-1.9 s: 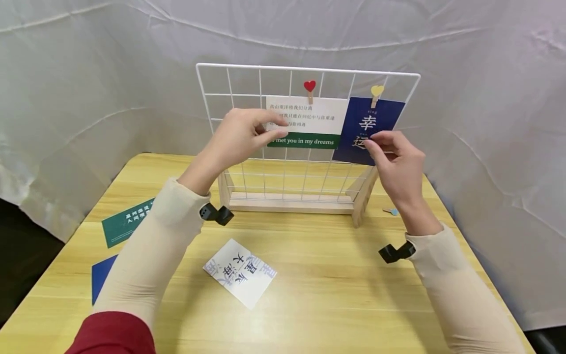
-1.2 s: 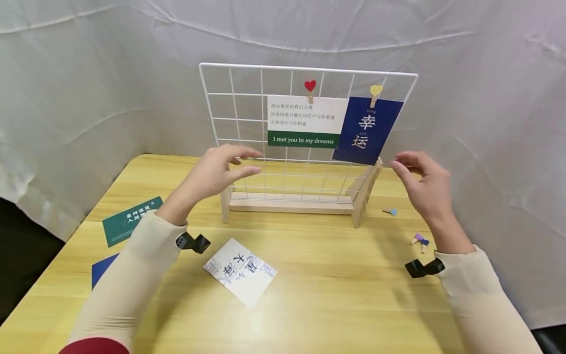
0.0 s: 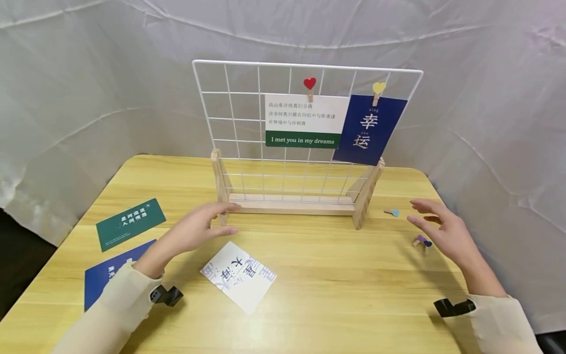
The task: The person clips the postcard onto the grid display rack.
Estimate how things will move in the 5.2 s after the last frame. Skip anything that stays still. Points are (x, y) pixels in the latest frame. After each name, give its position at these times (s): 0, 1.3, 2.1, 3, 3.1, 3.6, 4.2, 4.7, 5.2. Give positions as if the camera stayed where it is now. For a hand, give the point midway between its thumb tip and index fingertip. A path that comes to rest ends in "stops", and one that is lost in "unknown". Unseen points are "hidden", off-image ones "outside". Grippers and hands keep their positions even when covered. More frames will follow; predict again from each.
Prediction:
left hand: (240, 219) (231, 254) (227, 252) (234, 263) (234, 264) (242, 270) (241, 269) (241, 263) (242, 253)
right hand: (412, 209) (421, 237) (422, 240) (425, 242) (425, 242) (424, 242) stops

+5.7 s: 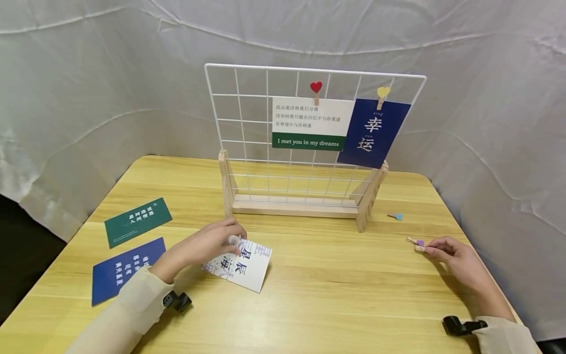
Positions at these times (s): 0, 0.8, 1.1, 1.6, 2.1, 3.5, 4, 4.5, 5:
white postcard with large blue characters: (239, 263) (241, 257) (243, 248) (247, 237) (246, 230) (254, 202) (255, 188) (251, 174) (249, 157)
wooden clip with dark blue heart: (422, 249) (420, 248) (419, 248) (416, 245) (414, 240) (380, 209) (364, 191) (344, 176) (324, 159)
left hand: (246, 246) (242, 236) (240, 233) (237, 226) (235, 220) (237, 196) (235, 185) (230, 172) (229, 159)
right hand: (429, 248) (425, 244) (424, 244) (423, 243) (419, 238) (384, 207) (367, 189) (347, 173) (328, 156)

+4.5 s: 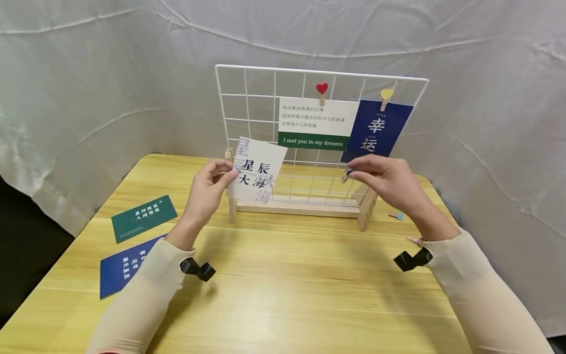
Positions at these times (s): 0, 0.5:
white postcard with large blue characters: (256, 172) (255, 155)
wooden clip with dark blue heart: (348, 175) (329, 158)
left hand: (237, 170) (236, 157)
right hand: (351, 172) (333, 155)

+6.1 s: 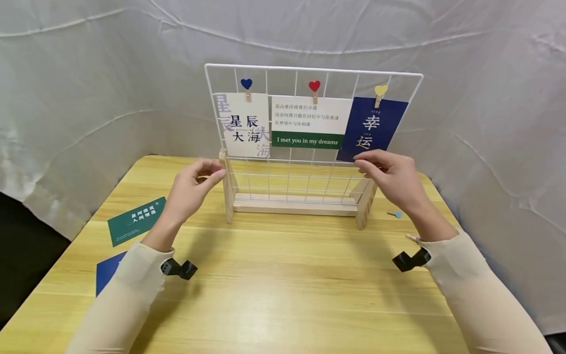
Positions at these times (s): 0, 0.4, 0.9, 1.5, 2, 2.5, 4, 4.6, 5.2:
blue postcard with four lines of white text: (111, 268) (111, 268) (111, 268) (111, 268) (111, 268) (111, 268) (139, 267) (135, 268) (140, 263)
left hand: (225, 170) (220, 186) (201, 199) (177, 213) (168, 227) (161, 241) (151, 258) (153, 250) (153, 243)
right hand: (358, 162) (382, 175) (401, 197) (411, 209) (414, 217) (410, 221) (409, 230) (413, 233) (417, 234)

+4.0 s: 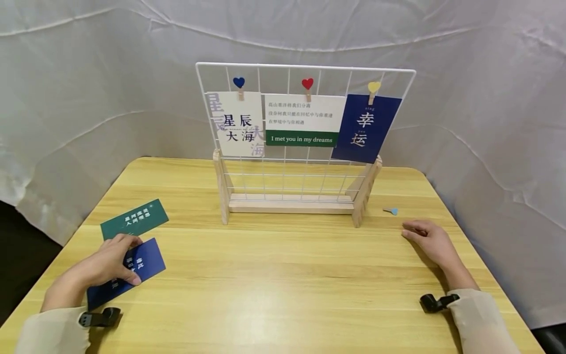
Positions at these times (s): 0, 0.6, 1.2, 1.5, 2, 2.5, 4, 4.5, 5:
blue postcard with four lines of white text: (126, 271) (123, 272) (129, 267) (128, 266) (132, 264) (140, 261) (180, 239) (174, 233) (177, 226)
wooden clip with purple heart: hidden (409, 232) (410, 234) (414, 236) (413, 234) (421, 232) (412, 227) (406, 222) (396, 217)
left hand: (145, 261) (147, 253) (147, 246) (148, 246) (148, 243) (150, 233) (177, 212) (183, 207) (192, 202)
right hand: (405, 227) (408, 230) (412, 231) (412, 235) (416, 232) (417, 229) (415, 225) (412, 223) (401, 216)

